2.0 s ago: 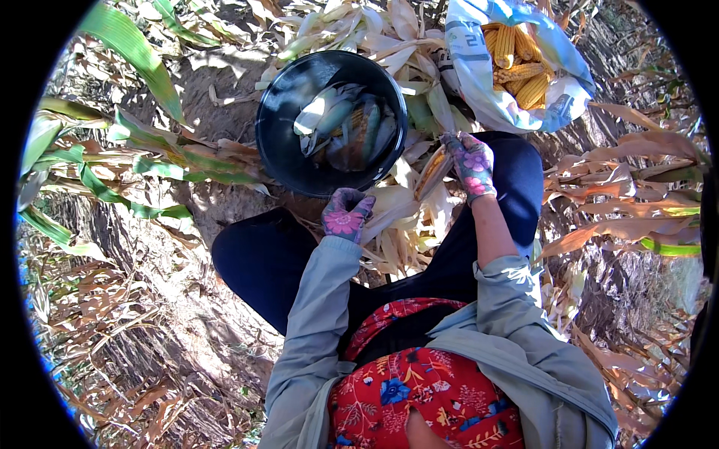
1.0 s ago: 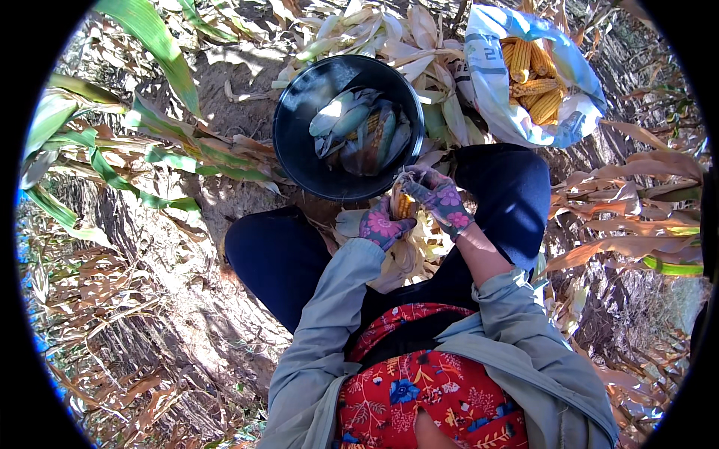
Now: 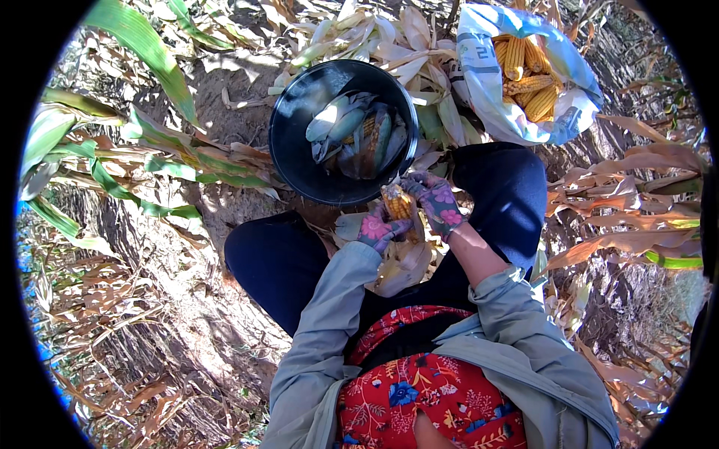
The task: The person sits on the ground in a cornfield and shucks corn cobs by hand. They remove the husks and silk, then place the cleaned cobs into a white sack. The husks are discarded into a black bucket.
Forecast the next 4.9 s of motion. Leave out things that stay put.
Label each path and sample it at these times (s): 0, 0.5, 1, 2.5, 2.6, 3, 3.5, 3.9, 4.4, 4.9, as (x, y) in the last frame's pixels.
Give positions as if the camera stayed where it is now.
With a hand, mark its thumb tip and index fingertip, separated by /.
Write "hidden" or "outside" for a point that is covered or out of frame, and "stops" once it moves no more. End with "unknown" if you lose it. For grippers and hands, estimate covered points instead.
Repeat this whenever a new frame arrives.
small yellow corn cob: (399, 207) (390, 206) (371, 206) (387, 191) (387, 191) (393, 198) (390, 201) (390, 193) (397, 195) (415, 190)
left hand: (408, 220)/(399, 200) (403, 213)/(389, 191) (374, 204)/(363, 190) (377, 199)/(370, 189) (378, 199)/(372, 189) (371, 196)/(370, 194) (335, 192)/(332, 190) (389, 202)/(381, 188) (365, 191)/(365, 189) (363, 193)/(357, 189)
right hand: (404, 184)/(400, 179) (411, 177)/(409, 174) (444, 156)/(445, 153) (382, 219)/(392, 189) (382, 219)/(392, 189) (383, 220)/(394, 193) (392, 209)/(398, 181) (387, 217)/(391, 182) (397, 212)/(397, 182) (420, 178)/(421, 174)

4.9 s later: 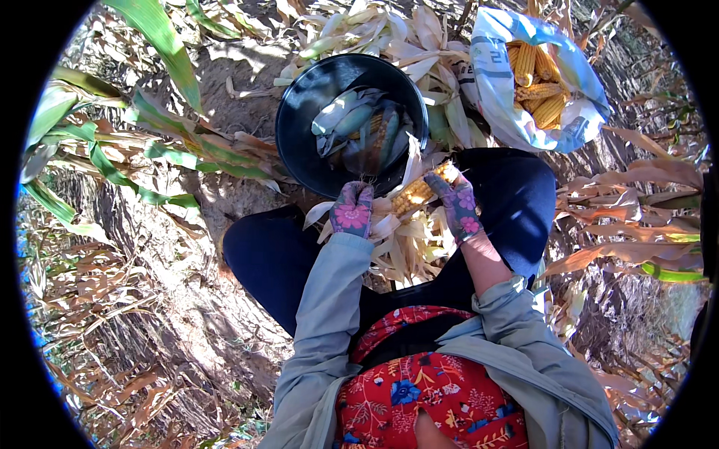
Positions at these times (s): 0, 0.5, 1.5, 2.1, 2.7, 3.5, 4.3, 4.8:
small yellow corn cob: (422, 190) (435, 180) (421, 210) (423, 202) (422, 204) (427, 213) stops
tuft of brown corn silk: hidden hidden hidden (389, 201) (358, 201) (176, 230) hidden hidden
left hand: (370, 189)/(363, 186) (338, 183)/(336, 186) (414, 220)/(406, 196) (401, 205)/(390, 195) (349, 183)/(344, 183) (170, 221)/(170, 221) (160, 255)/(171, 250) (164, 250)/(171, 246)
right hand: (429, 178)/(429, 174) (448, 170)/(454, 158) (431, 224)/(420, 203) (441, 206)/(432, 190) (447, 198)/(438, 187) (444, 203)/(433, 197) stops

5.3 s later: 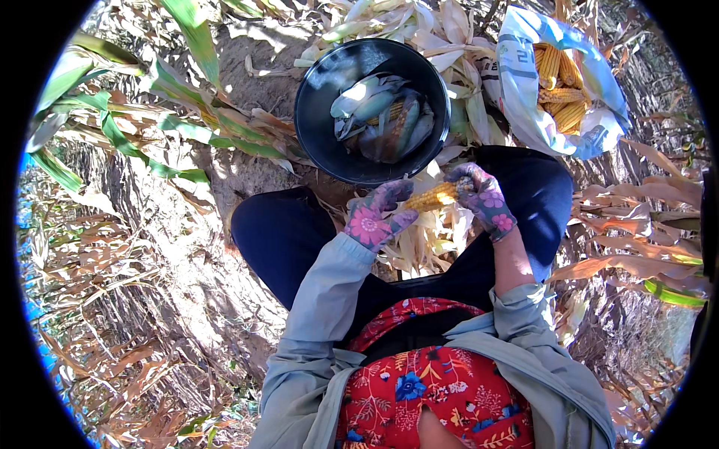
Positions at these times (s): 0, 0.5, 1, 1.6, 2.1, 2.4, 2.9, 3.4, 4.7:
small yellow corn cob: (435, 198) (430, 193) (422, 192) (414, 183) (394, 184) (404, 191) (397, 191) (391, 194) (384, 196)
left hand: (412, 213)/(405, 182) (433, 221)/(413, 194) (404, 186)/(419, 188) (410, 188)/(405, 182) (384, 182)/(395, 181) (397, 192)/(407, 189) (407, 192)/(391, 182) (385, 187)/(391, 185) (386, 181)/(384, 177)
right hand: (458, 195)/(451, 178) (428, 186)/(440, 158) (437, 181)/(436, 157) (421, 193)/(427, 186) (449, 194)/(454, 184) (425, 190)/(432, 158) (411, 203)/(413, 191) (426, 190)/(431, 168) (400, 241)/(406, 223)

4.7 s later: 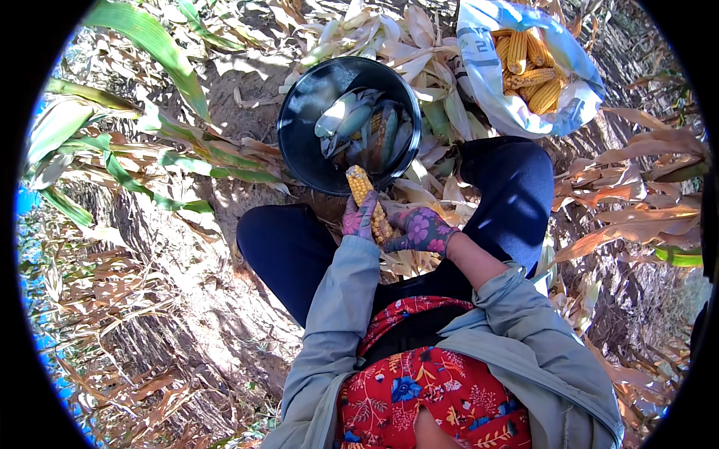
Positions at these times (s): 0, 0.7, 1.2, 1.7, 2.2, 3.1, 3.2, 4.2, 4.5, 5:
small yellow corn cob: (368, 204) (381, 212) (369, 208) (373, 207) (367, 209) (370, 214) (373, 214) (467, 127) hidden hidden
left hand: (367, 190)/(367, 187) (369, 193)/(388, 194) (358, 190)/(367, 188) (361, 191)/(366, 185) (348, 190)/(367, 185) (346, 188)/(369, 181) (351, 188)/(375, 181) (374, 196)/(383, 198) (368, 187)/(373, 185) (275, 117)/(287, 112)
right hand: (388, 245)/(393, 228) (398, 195)/(398, 174) (418, 209)/(418, 193) (386, 230)/(389, 222) (396, 215)/(393, 211) (389, 208)/(387, 198) (383, 214)/(378, 203) (492, 135)/(479, 129) (539, 66)/(532, 65) (367, 127)/(367, 117)

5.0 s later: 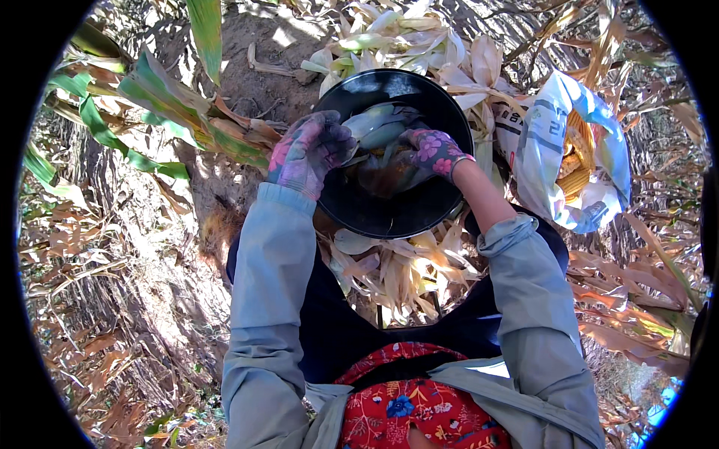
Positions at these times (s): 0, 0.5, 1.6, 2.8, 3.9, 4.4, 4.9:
large corn ear with reddish silk: (391, 168) (393, 168) (401, 174) (426, 160) (424, 143) (421, 141) (396, 137)
left hand: (315, 121)/(330, 117) (295, 127)/(317, 124) (366, 155)/(359, 128) (384, 169)/(386, 134) (411, 165)/(395, 146) (410, 154)/(411, 143) (407, 147)/(415, 140)
right hand: (404, 157)/(404, 142) (412, 159)/(409, 146) (442, 194)/(433, 153) (457, 186)/(464, 150) (454, 176)/(467, 143) (446, 173)/(461, 141) (451, 159)/(442, 151)

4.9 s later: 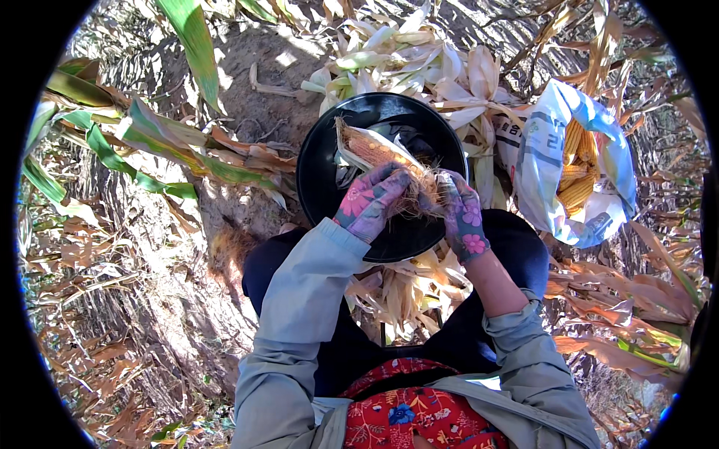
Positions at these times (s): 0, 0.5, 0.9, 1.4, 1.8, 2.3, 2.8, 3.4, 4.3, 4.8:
large corn ear with reddish silk: (388, 163) (423, 143) (468, 135) (472, 135) (440, 146) (403, 170) (393, 178) (403, 175) (441, 170) (439, 181)
tuft of brown corn silk: (413, 198) (269, 177) (184, 237) hidden hidden hidden hidden hidden hidden hidden
left hand: (394, 175)/(403, 167) (230, 170)/(239, 164) (190, 239)/(184, 237) (187, 271)/(170, 267) (230, 194)/(240, 184) (345, 143)/(345, 136) (327, 145)/(336, 137) (372, 159)/(378, 144) (353, 156)/(353, 142) (361, 169)/(380, 164)
right hand: (443, 182)/(435, 173) (466, 164)/(459, 164) (509, 167)/(497, 164) (509, 171)/(496, 164) (492, 171)/(466, 166) (445, 204)/(448, 171) (429, 215)/(435, 176) (422, 183)/(421, 161) (512, 162)/(511, 154) (477, 170)/(489, 154)

